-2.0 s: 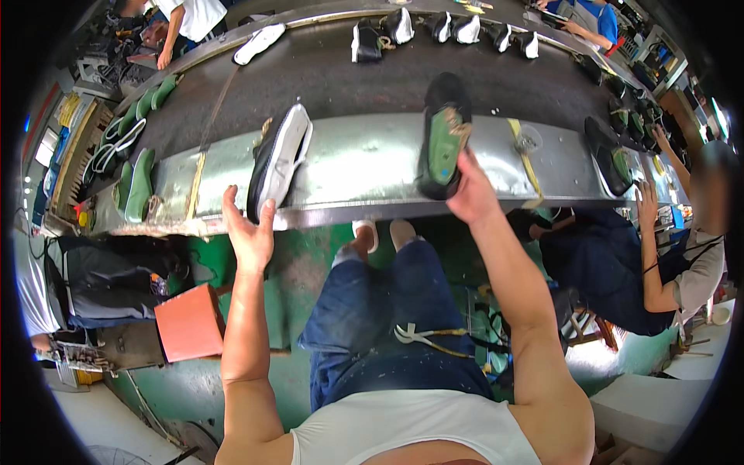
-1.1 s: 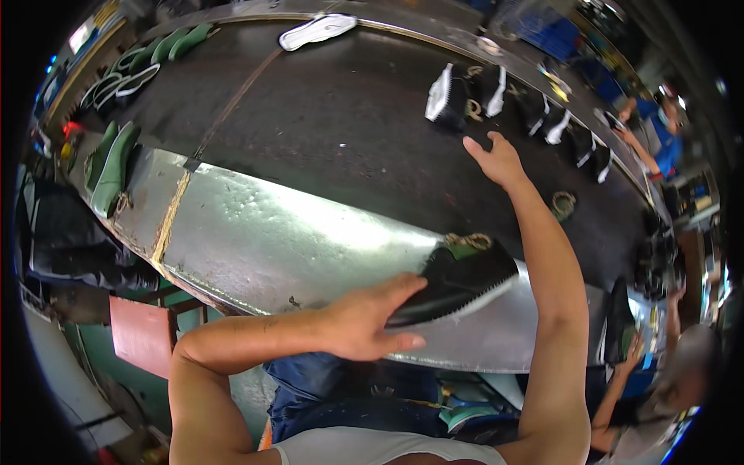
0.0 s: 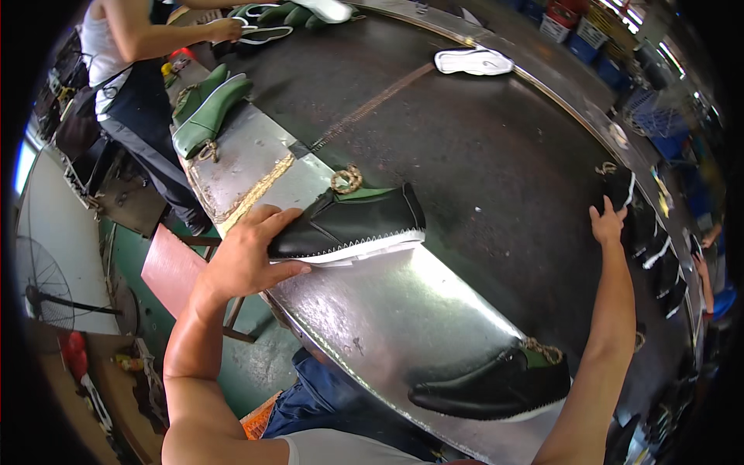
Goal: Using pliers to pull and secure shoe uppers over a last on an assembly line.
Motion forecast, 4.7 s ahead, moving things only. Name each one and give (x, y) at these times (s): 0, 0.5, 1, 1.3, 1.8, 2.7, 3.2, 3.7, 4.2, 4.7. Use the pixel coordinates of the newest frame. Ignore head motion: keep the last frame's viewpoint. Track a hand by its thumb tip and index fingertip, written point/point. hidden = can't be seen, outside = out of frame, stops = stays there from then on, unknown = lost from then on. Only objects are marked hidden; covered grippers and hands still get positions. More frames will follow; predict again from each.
black shoe on green last: (493, 384) (493, 384) (493, 384) (506, 381) (526, 372) (335, 449) (333, 446) (339, 439) (357, 427) (359, 428)
black shoe on green last: (349, 227) (297, 209) (277, 228) stops
black shoe on green last: (617, 188) (582, 201) (367, 249) (340, 274) stops
metal lasting pliers: (367, 423) (367, 423) (367, 423) (395, 434) (400, 434) (386, 424) (381, 433) (390, 413) (429, 419) (405, 463)
left hand: (304, 271)/(297, 212) (269, 244)/(239, 200) (367, 362)/(359, 303) (547, 378)/(540, 320) (540, 387)/(570, 339) (346, 439)/(359, 419) (344, 438)/(364, 417) (356, 420)/(374, 408) (348, 425)/(365, 417) (393, 410)/(394, 405)
right hand: (593, 209)/(607, 195) (602, 212)/(598, 201) (315, 398)/(321, 371) outside outside outside outside (364, 454)/(370, 449) (393, 444)/(397, 434) outside

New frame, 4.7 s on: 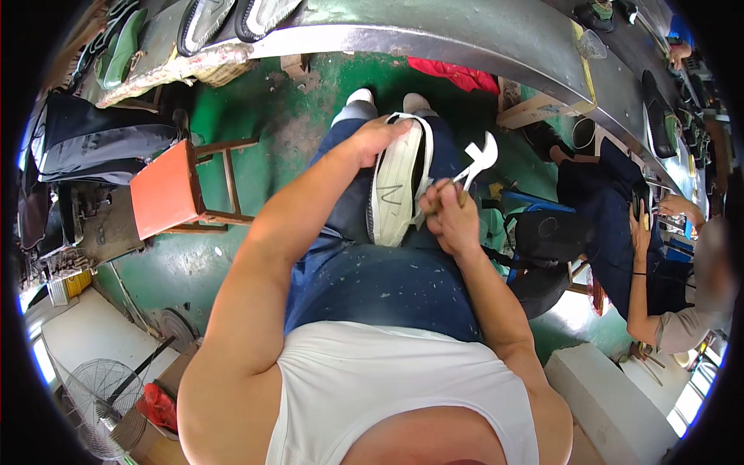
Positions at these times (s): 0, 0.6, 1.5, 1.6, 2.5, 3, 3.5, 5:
black shoe on green last: (398, 181) (399, 158) (409, 216) (408, 218) (415, 182) (402, 156) (394, 118) (404, 186)
metal lasting pliers: (467, 174) (517, 50) (517, 50) (517, 50) (517, 50) (517, 50) (517, 50) (424, 207)
left hand: (409, 122)/(410, 127) (405, 178)/(367, 108) (386, 177)/(417, 181) (386, 180)/(416, 183) (398, 121)/(421, 141) (395, 184)/(385, 120) (393, 145)/(369, 95) (380, 215)/(399, 167)
right hand: (449, 185)/(438, 190) (494, 72)/(503, 74) (418, 200)/(399, 204) (422, 203)/(402, 206) (419, 218)/(428, 144) (407, 182)/(410, 120) (427, 43)/outside (437, 229)/(437, 210)

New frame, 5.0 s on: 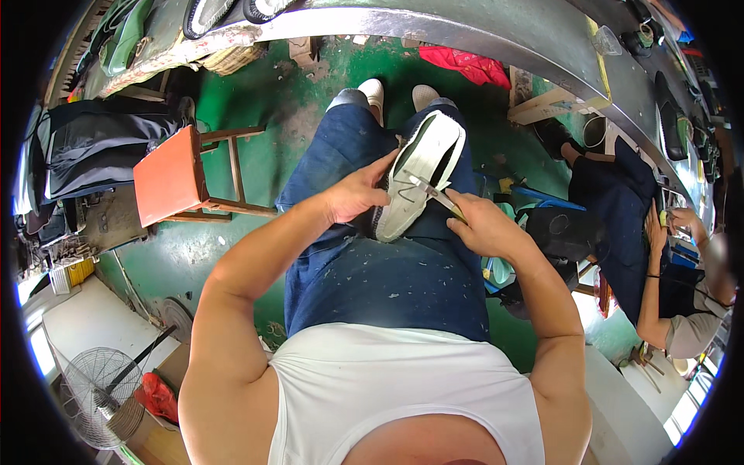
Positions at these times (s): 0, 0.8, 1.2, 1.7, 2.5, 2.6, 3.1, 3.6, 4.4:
black shoe on green last: (417, 174) (418, 170) (420, 172) (423, 173) (426, 159) (423, 145) (427, 167) (434, 175) (432, 169)
metal lasting pliers: (438, 196) (414, 199) (447, 163) (444, 147) (461, 195) (482, 197) (466, 194) (460, 181) (462, 160)
left hand: (391, 203)/(413, 156) (383, 151)/(403, 154) (402, 167)/(407, 143) (414, 184)/(421, 153) (390, 200)/(389, 142) (392, 169)/(387, 111) (416, 172)/(420, 143) (417, 171)/(411, 165) (426, 175)/(411, 136)
right hand: (450, 221)/(451, 201) (438, 226)/(441, 212) (466, 192)/(471, 177) (448, 168)/(461, 168) (454, 220)/(453, 214) (464, 223)/(463, 212) (467, 224)/(468, 218) (471, 212)/(479, 204) (458, 189)/(462, 195)

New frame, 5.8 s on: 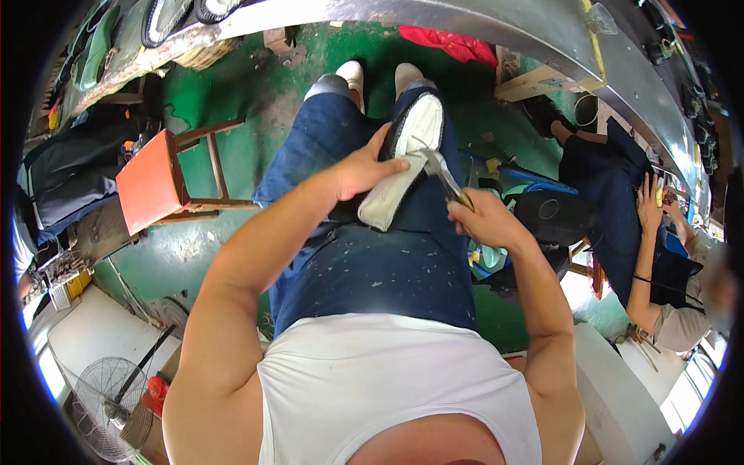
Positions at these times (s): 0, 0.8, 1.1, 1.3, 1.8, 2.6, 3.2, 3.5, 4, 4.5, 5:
black shoe on green last: (405, 158) (405, 160) (408, 161) (410, 162) (409, 163) (390, 159) (385, 168) (378, 169) (376, 137) (386, 109) outside
metal lasting pliers: (446, 179) (393, 215) (392, 220) (401, 233) (428, 204) (407, 235) stops
right hand: (448, 206)/(455, 212) (414, 240)/(422, 232) (416, 238)/(421, 226) (428, 245)/(431, 237) (435, 241)/(439, 233) (410, 223)/(428, 172) (396, 168)/(380, 140) (361, 131)/(358, 158) (453, 135)/(425, 127) (387, 211)/(424, 136) outside

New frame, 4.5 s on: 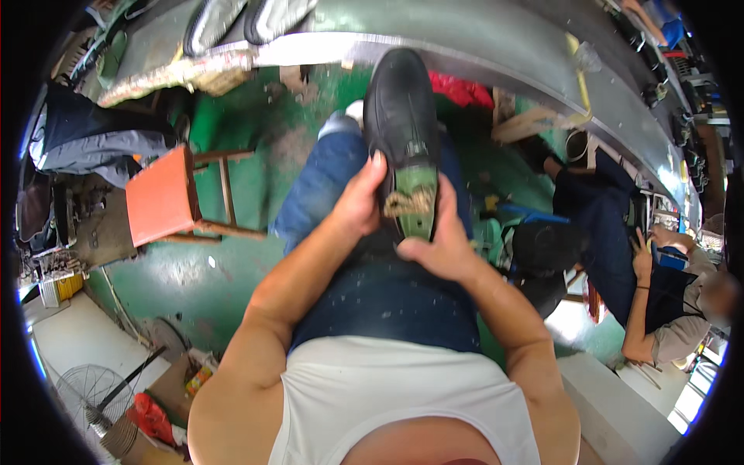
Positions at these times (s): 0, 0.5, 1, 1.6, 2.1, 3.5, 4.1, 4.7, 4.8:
black shoe on green last: (403, 145) (441, 35) (445, 6) (463, 59) (453, 71) outside stops
black shoe on green last: (279, 17) (279, 17) (279, 17) (279, 17) (279, 17) (391, 138) (358, 201) (378, 198) (376, 195)
metal lasting pliers: (425, 253) (425, 253) (425, 253) (425, 253) (425, 253) (438, 245) (449, 259) (420, 194) (417, 188)
left hand: (377, 152)/(410, 145) outside/(453, 12) outside (437, 18)/(466, 23) (432, 36)/(462, 40) (356, 102)/(340, 64) (364, 156)/(368, 121) (375, 152)/(377, 120) (374, 151)/(374, 121)
right hand: (405, 234)/(438, 169) (514, 42)/(468, 30) (493, 2)/outside (491, 111)/(478, 18) (433, 122)/(480, 45) (440, 259)/(446, 240) (468, 272)/(464, 253) (419, 206)/(404, 204) (416, 204)/(403, 205)

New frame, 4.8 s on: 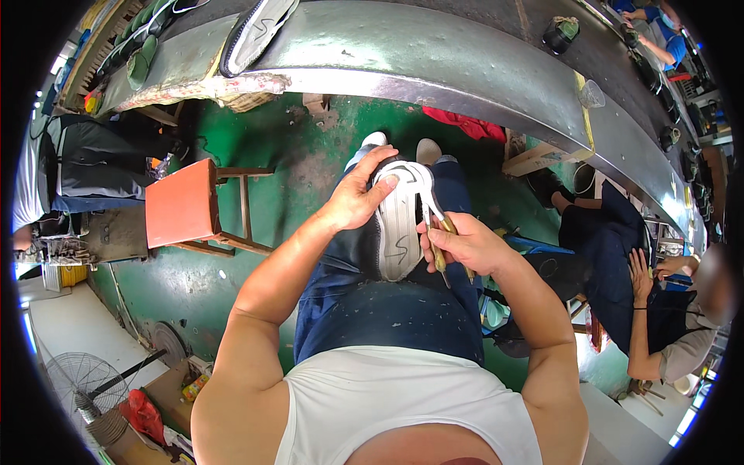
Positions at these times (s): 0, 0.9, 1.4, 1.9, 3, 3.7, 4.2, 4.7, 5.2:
black shoe on green last: (396, 221) (402, 220) (401, 216) (425, 219) (425, 217) (425, 219) (424, 217) (430, 197) (423, 220)
metal lasting pliers: (432, 216) (424, 199) (424, 181) (447, 253) (427, 244) (463, 202) (485, 180) (492, 233) (459, 231)
left hand: (393, 181)/(394, 153) (394, 173)/(397, 155) (384, 188)/(385, 153) (377, 181)/(372, 173) (398, 206)/(401, 208) (421, 226)/(431, 195) (415, 247)/(400, 199) (406, 225)/(423, 165) (414, 184)/(424, 191)
right hand: (429, 232)/(418, 232) (443, 225)/(449, 220) (420, 203)/(436, 203) (438, 243)/(437, 233) (440, 265)/(447, 256) (465, 233)/(474, 233) (479, 194)/(473, 201) (479, 242)/(479, 237) (463, 262)/(461, 247)

